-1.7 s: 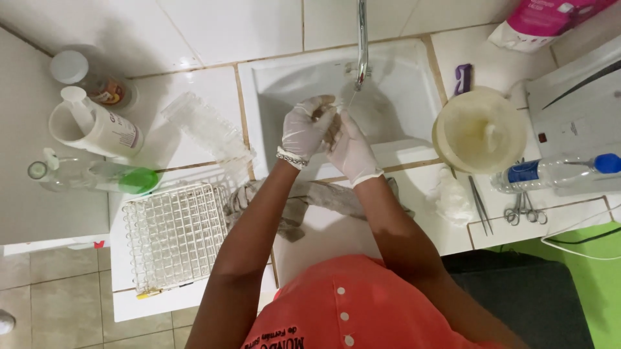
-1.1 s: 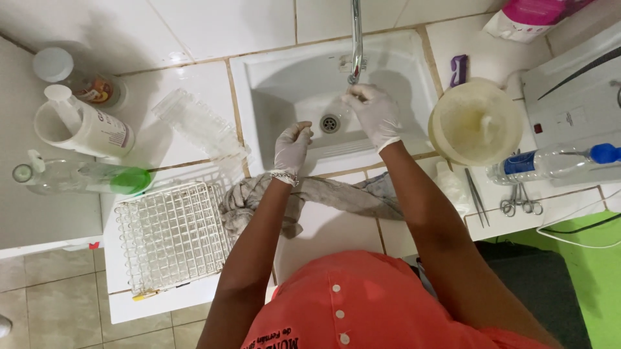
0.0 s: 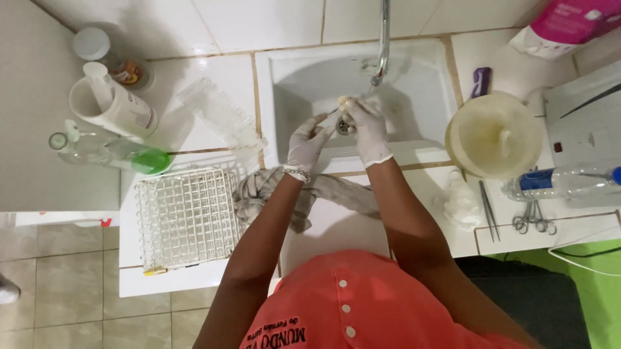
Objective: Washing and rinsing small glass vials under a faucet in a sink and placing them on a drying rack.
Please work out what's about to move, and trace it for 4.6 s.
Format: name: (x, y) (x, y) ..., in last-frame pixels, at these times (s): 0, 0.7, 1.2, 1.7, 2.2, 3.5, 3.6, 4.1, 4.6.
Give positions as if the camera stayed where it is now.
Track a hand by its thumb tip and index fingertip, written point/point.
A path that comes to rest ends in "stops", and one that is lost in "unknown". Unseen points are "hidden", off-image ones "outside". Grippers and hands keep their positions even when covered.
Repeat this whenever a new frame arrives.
small clear glass vial: (332, 115) (306, 89) (324, 86) (355, 112) (358, 108) (308, 61) (303, 56) (300, 137) (160, 207)
left hand: (331, 129)/(326, 118) (309, 87)/(314, 80) (312, 89)/(317, 78) (346, 123)/(349, 119) (351, 119)/(351, 116) unknown
right hand: (343, 100)/(345, 102) (341, 120)/(321, 122) (339, 124)/(328, 119) (358, 99)/(364, 95) (360, 95)/(366, 89) (341, 109)/(330, 111) (342, 111)/(332, 113) (326, 122)/(325, 119) (316, 129)/(314, 128)

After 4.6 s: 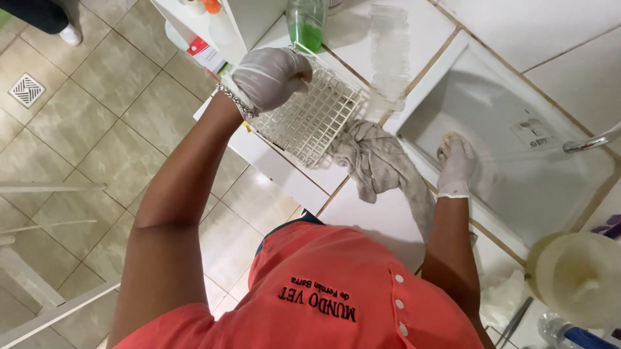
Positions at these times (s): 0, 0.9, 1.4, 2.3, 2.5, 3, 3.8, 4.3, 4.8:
small clear glass vial: (306, 80) (292, 113) (290, 120) hidden hidden hidden hidden hidden hidden
small clear glass vial: hidden hidden hidden (388, 7) (388, 7) (412, 11) (523, 158) (537, 158) (541, 153)
left hand: (305, 84)/(307, 85) (295, 119)/(288, 111) (294, 127)/(284, 124) (350, 47)/(356, 25) (355, 45)/(356, 25) (398, 23)/(397, 6) (452, 164)/(451, 162) (452, 162)/(451, 162) (455, 160)/(456, 157)
right hand: (452, 136)/(450, 133) (442, 137)/(441, 131) (437, 136)/(436, 131) (429, 37)/(420, 32) (417, 12)/(411, 12) (431, 9)/(438, 10) (522, 146)/(533, 148) (529, 142)/(541, 148) (535, 139)/(549, 145)

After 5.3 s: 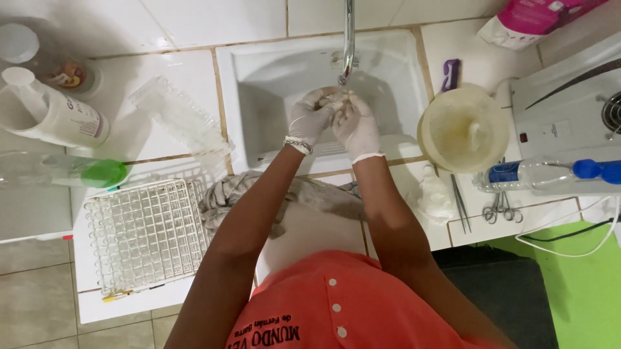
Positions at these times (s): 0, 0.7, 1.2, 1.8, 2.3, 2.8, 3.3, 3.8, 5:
small clear glass vial: (335, 101) (334, 100) (329, 105) (328, 108) (324, 109) (336, 100) (338, 92) (335, 96) (319, 112)
left hand: (342, 104)/(339, 92) (337, 93)/(339, 85) (321, 123)/(321, 118) (315, 132)/(317, 123) (313, 133)/(313, 124) (338, 103)/(334, 93) (340, 96)/(344, 89) (333, 97)/(340, 89) (316, 127)/(312, 119)
right hand: (349, 95)/(351, 98) (352, 96)/(326, 107) (328, 91)/(335, 84) (332, 100)/(338, 94) (332, 104)/(337, 99) (349, 90)/(348, 95) (351, 105)/(333, 111) (352, 106)/(336, 110) (330, 106)/(337, 100)

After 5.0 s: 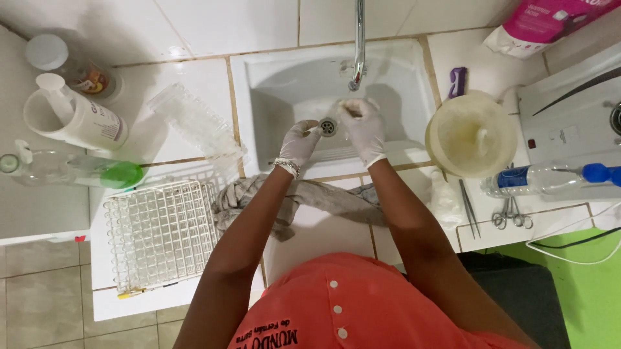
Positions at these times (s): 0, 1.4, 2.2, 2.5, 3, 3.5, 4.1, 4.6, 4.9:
small clear glass vial: (326, 117) (324, 105) (340, 110) (330, 111) (326, 113) (321, 111) (297, 90) (288, 100) (301, 139)
left hand: (323, 131)/(318, 124) (325, 93)/(325, 84) (332, 125)/(330, 120) (321, 126)/(320, 119) (316, 126)/(315, 121) (323, 117)/(317, 112) (294, 90)/(299, 80) (286, 99)/(289, 89) (299, 147)/(303, 140)
right hand: (337, 110)/(343, 105) (331, 118)/(317, 124) (340, 98)/(347, 92) (336, 112)/(343, 105) (337, 108)/(343, 102) (330, 108)/(330, 108) (333, 124)/(316, 124) stops

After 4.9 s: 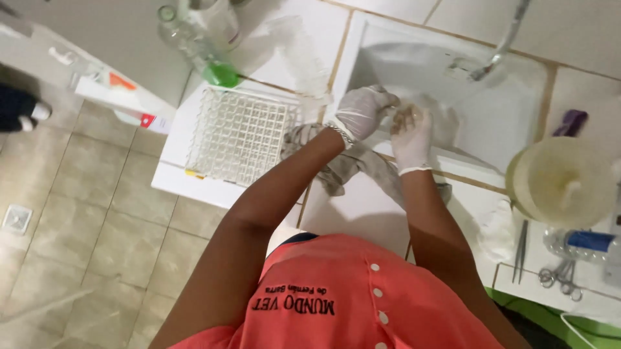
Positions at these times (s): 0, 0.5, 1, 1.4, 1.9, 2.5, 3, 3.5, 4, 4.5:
small clear glass vial: (396, 107) (246, 117) (229, 136) (235, 146) (238, 144) (239, 143) hidden hidden hidden hidden
small clear glass vial: hidden hidden hidden hidden hidden hidden hidden (309, 68) (311, 55) (394, 104)
left hand: (390, 113)/(397, 108) (250, 117)/(251, 108) (230, 134)/(234, 126) (240, 153)/(236, 145) (241, 144)/(241, 143) (245, 148)/(241, 146) (269, 72)/(264, 57) (288, 45)/(283, 74) (293, 39)/(286, 64) (386, 107)/(376, 105)
right hand: (428, 107)/(411, 106) (421, 107)/(408, 107) (417, 109)/(405, 105) (416, 109)/(404, 107) (415, 108)/(404, 107) (414, 106)/(404, 105) (366, 73)/(360, 70) (326, 64)/(326, 61) (323, 50)/(328, 50) (402, 97)/(411, 95)

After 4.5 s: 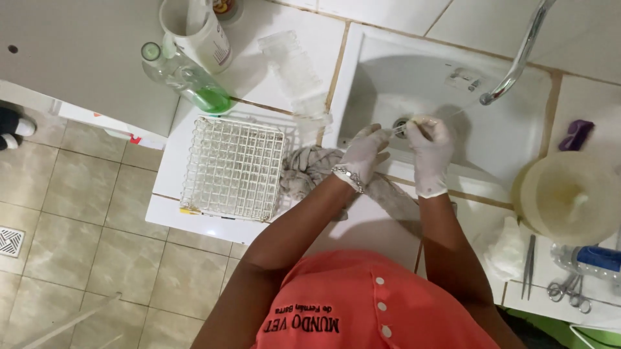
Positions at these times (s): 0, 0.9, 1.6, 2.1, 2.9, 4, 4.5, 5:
small clear glass vial: (397, 130) (462, 118) (471, 113) (473, 108) (454, 111) (443, 115) (447, 116) (447, 104)
left hand: (389, 132)/(377, 126) (387, 141)/(384, 128) (389, 145)/(389, 128) (393, 146)/(392, 129) (460, 115)/(465, 107) (427, 120)/(435, 118) (432, 126)/(435, 122) (435, 104)/(439, 99)
right hand: (405, 122)/(414, 120) (449, 118)/(457, 113) (458, 112)/(476, 95) (460, 106)/(508, 85) (457, 119)/(451, 116) (453, 110)/(461, 96) (462, 111)/(485, 85) (455, 115)/(461, 106)

